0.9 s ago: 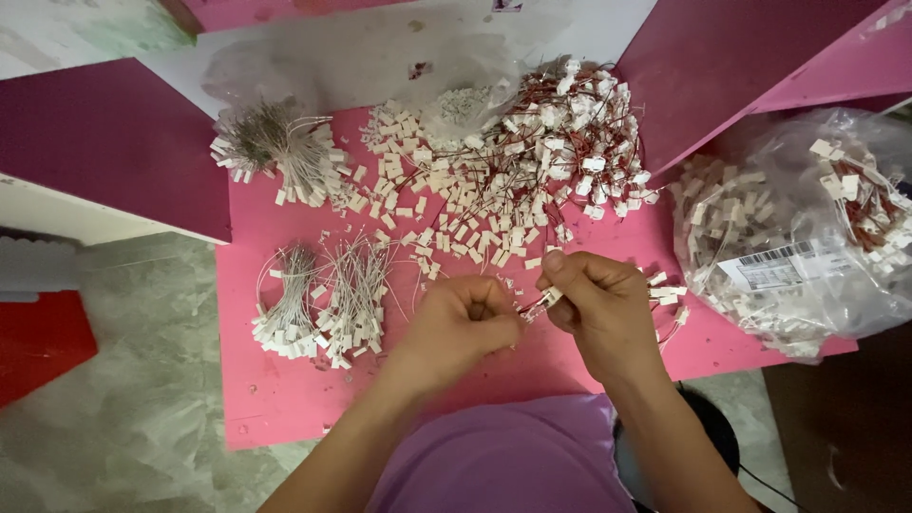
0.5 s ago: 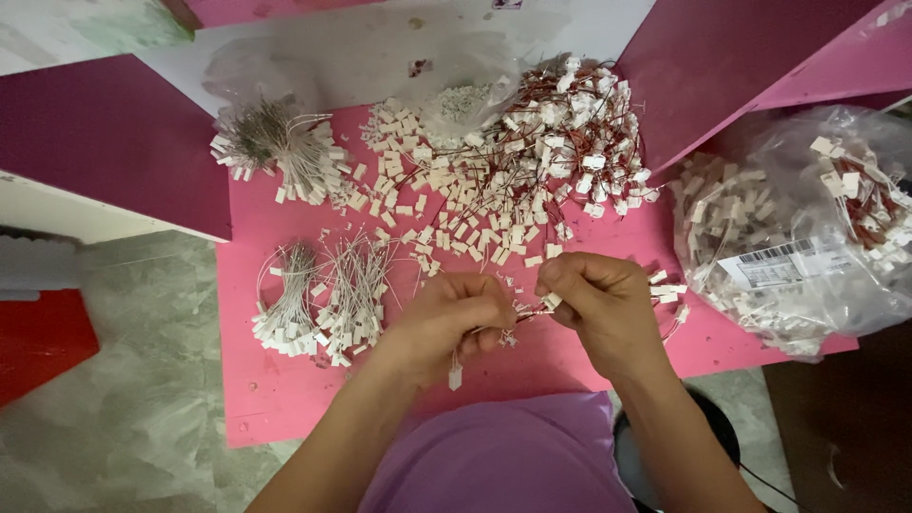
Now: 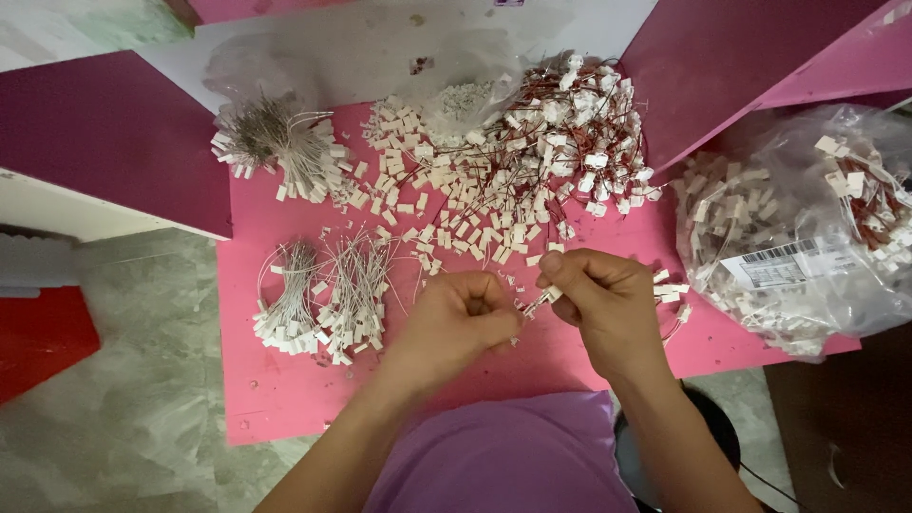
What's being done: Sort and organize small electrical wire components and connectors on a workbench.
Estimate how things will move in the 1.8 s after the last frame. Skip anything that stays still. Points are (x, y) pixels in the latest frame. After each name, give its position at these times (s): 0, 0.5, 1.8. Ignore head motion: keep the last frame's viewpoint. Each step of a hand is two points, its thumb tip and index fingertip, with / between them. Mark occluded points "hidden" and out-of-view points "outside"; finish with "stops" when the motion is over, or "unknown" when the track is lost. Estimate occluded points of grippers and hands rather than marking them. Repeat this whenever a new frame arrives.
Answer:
red and white wire assembly with white connectors: (539, 302) (539, 301) (514, 305)
left hand: (513, 321)/(506, 324) (512, 317)/(504, 325) (505, 296)/(503, 301)
right hand: (553, 258)/(545, 281) (555, 257)/(548, 285) (522, 284)/(512, 277)

